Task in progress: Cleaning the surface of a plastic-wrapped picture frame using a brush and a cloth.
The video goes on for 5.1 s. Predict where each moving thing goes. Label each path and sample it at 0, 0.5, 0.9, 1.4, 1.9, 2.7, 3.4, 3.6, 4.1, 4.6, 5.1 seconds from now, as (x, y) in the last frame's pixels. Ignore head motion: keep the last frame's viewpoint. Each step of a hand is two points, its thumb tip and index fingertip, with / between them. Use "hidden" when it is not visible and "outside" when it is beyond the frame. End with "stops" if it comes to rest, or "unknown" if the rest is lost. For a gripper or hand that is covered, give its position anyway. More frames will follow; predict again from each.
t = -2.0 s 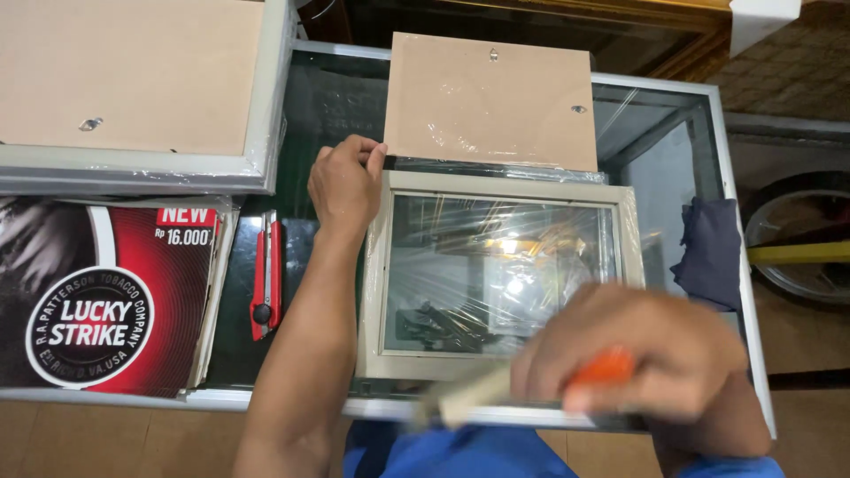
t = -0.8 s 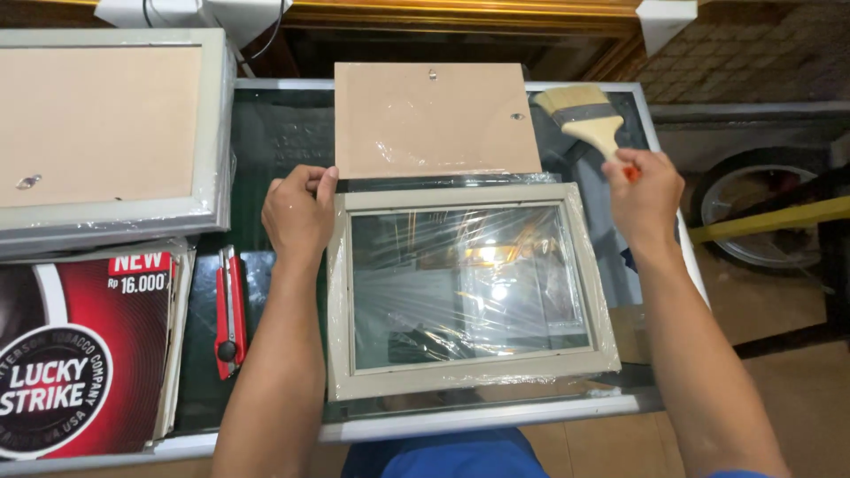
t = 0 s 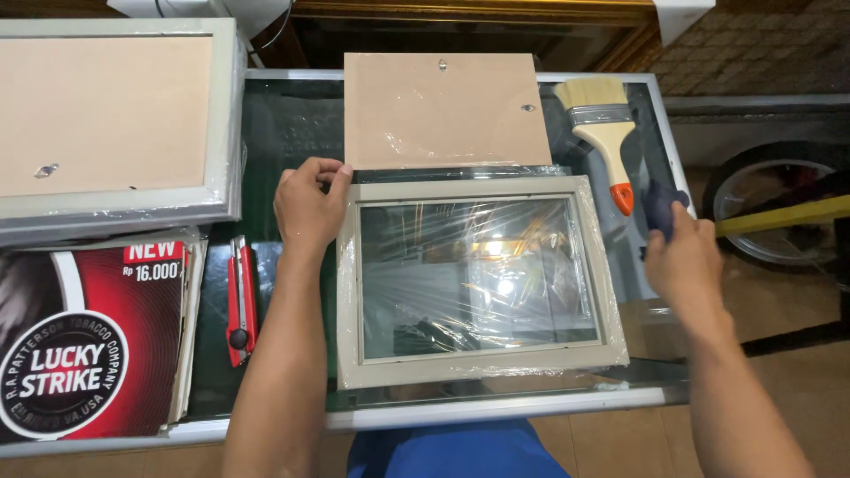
dark blue cloth: (663, 212) (478, 205) (380, 273) (408, 252) (424, 210) (376, 216) (373, 211) (374, 208) (446, 212) (507, 234) (377, 235)
left hand: (346, 172)/(340, 175) (358, 174)/(349, 181) (360, 180)/(350, 189) stops
right hand: (661, 239)/(680, 211) (519, 246)/(533, 206) (421, 316)/(399, 287) (440, 276)/(442, 249) (452, 252)/(448, 222) (396, 253)/(392, 225) (400, 239)/(399, 219) (401, 238)/(400, 215) (472, 248)/(473, 215) (554, 263)/(558, 240) (393, 245)/(406, 248)

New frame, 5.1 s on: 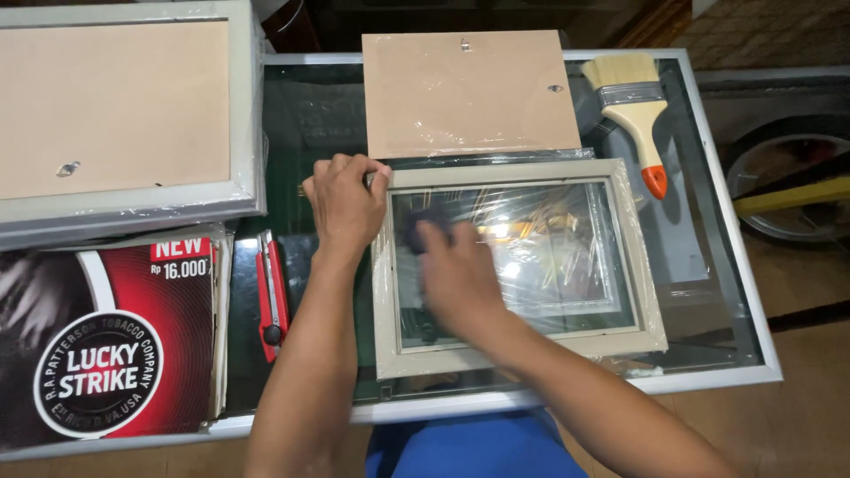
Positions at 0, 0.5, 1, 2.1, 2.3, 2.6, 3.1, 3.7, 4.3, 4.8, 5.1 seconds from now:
dark blue cloth: (425, 230) (473, 208) (605, 223) (535, 313) (614, 312) (422, 310) (596, 292) (540, 270) (443, 238) (454, 214) (475, 212)
right hand: (425, 236)/(435, 238) (466, 224)/(474, 209) (597, 239)/(603, 212) (590, 337)/(542, 322) (661, 319)/(616, 321) (463, 321)/(436, 323) (606, 289)/(594, 289) (574, 289)/(542, 282) (449, 258)/(457, 243) (457, 237)/(463, 224) (482, 236)/(489, 215)

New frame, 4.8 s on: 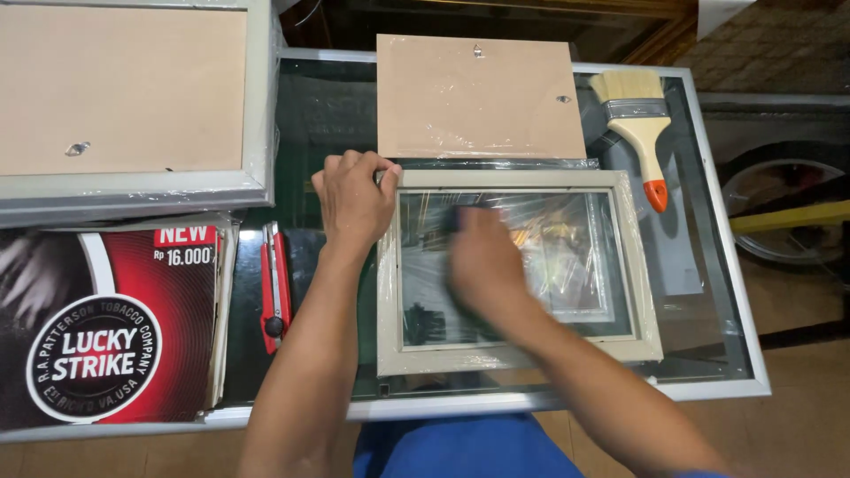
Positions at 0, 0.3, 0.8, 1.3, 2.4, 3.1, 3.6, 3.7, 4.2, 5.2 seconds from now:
dark blue cloth: (461, 216) (481, 216) (446, 206) (598, 228) (544, 229) (591, 213) (603, 313) (542, 302) (535, 278) (451, 291)
right hand: (463, 239)/(469, 226) (487, 240)/(495, 219) (446, 236)/(450, 221) (587, 233)/(616, 214) (529, 246)/(544, 213) (592, 227)/(592, 209) (614, 326)/(590, 306) (562, 320)/(540, 303) (554, 299)/(543, 270) (474, 312)/(455, 289)

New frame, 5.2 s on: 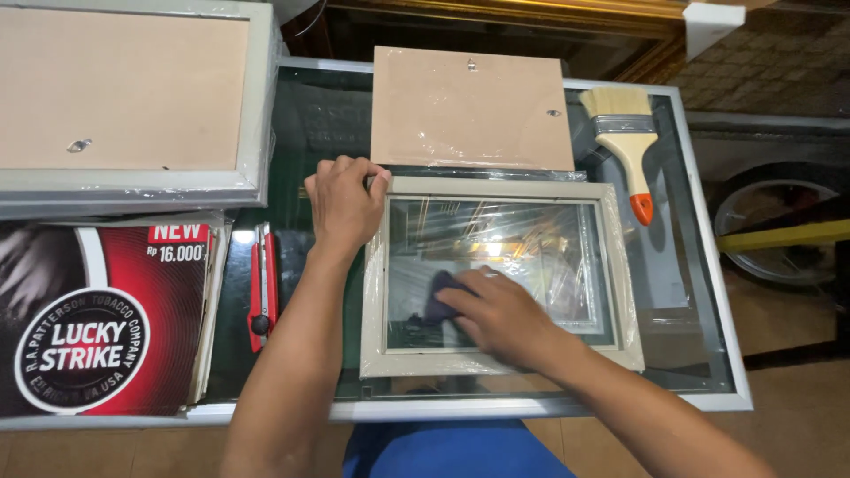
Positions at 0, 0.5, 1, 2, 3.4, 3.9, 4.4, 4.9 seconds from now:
dark blue cloth: (441, 297) (495, 285) (515, 275) (558, 223) (399, 263) (598, 271) (423, 249) (461, 224)
right hand: (463, 319)/(445, 295) (507, 308)/(489, 286) (513, 295)/(517, 266) (547, 235)/(570, 221) (403, 284)/(403, 262) (582, 288)/(599, 263) (427, 263)/(436, 237) (458, 240)/(473, 217)

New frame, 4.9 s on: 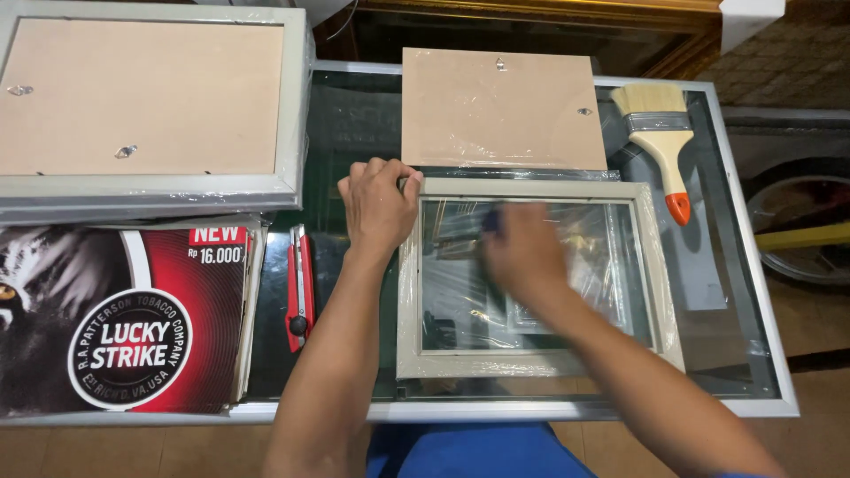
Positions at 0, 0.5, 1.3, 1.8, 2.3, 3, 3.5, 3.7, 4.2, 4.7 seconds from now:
dark blue cloth: (491, 223) (587, 222) (523, 331) (571, 299) (434, 251) (457, 225) (591, 239) (606, 238) (468, 244) (498, 227)
right hand: (489, 239)/(503, 216) (588, 239)/(594, 218) (539, 339)/(511, 323) (573, 312)/(561, 286) (443, 264)/(457, 247) (462, 241)/(474, 220) (584, 248)/(600, 226) (598, 246)/(619, 232) (476, 259)/(480, 232) (499, 243)/(510, 227)

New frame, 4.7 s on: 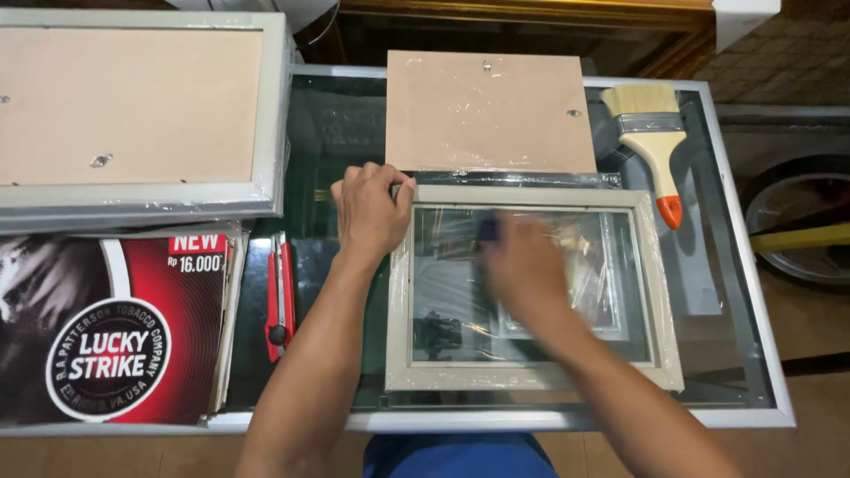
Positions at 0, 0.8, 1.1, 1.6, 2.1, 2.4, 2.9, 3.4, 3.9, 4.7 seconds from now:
dark blue cloth: (489, 232) (451, 231) (534, 235) (422, 226) (478, 349) (611, 271) (515, 232) (415, 236) (623, 250) (429, 342)
right hand: (490, 248)/(501, 231) (453, 253)/(468, 232) (535, 255)/(541, 232) (430, 247)/(432, 218) (503, 363)/(473, 333) (594, 283)/(605, 267) (516, 249)/(523, 231) (428, 252)/(438, 236) (619, 243)/(631, 230) (454, 358)/(433, 333)

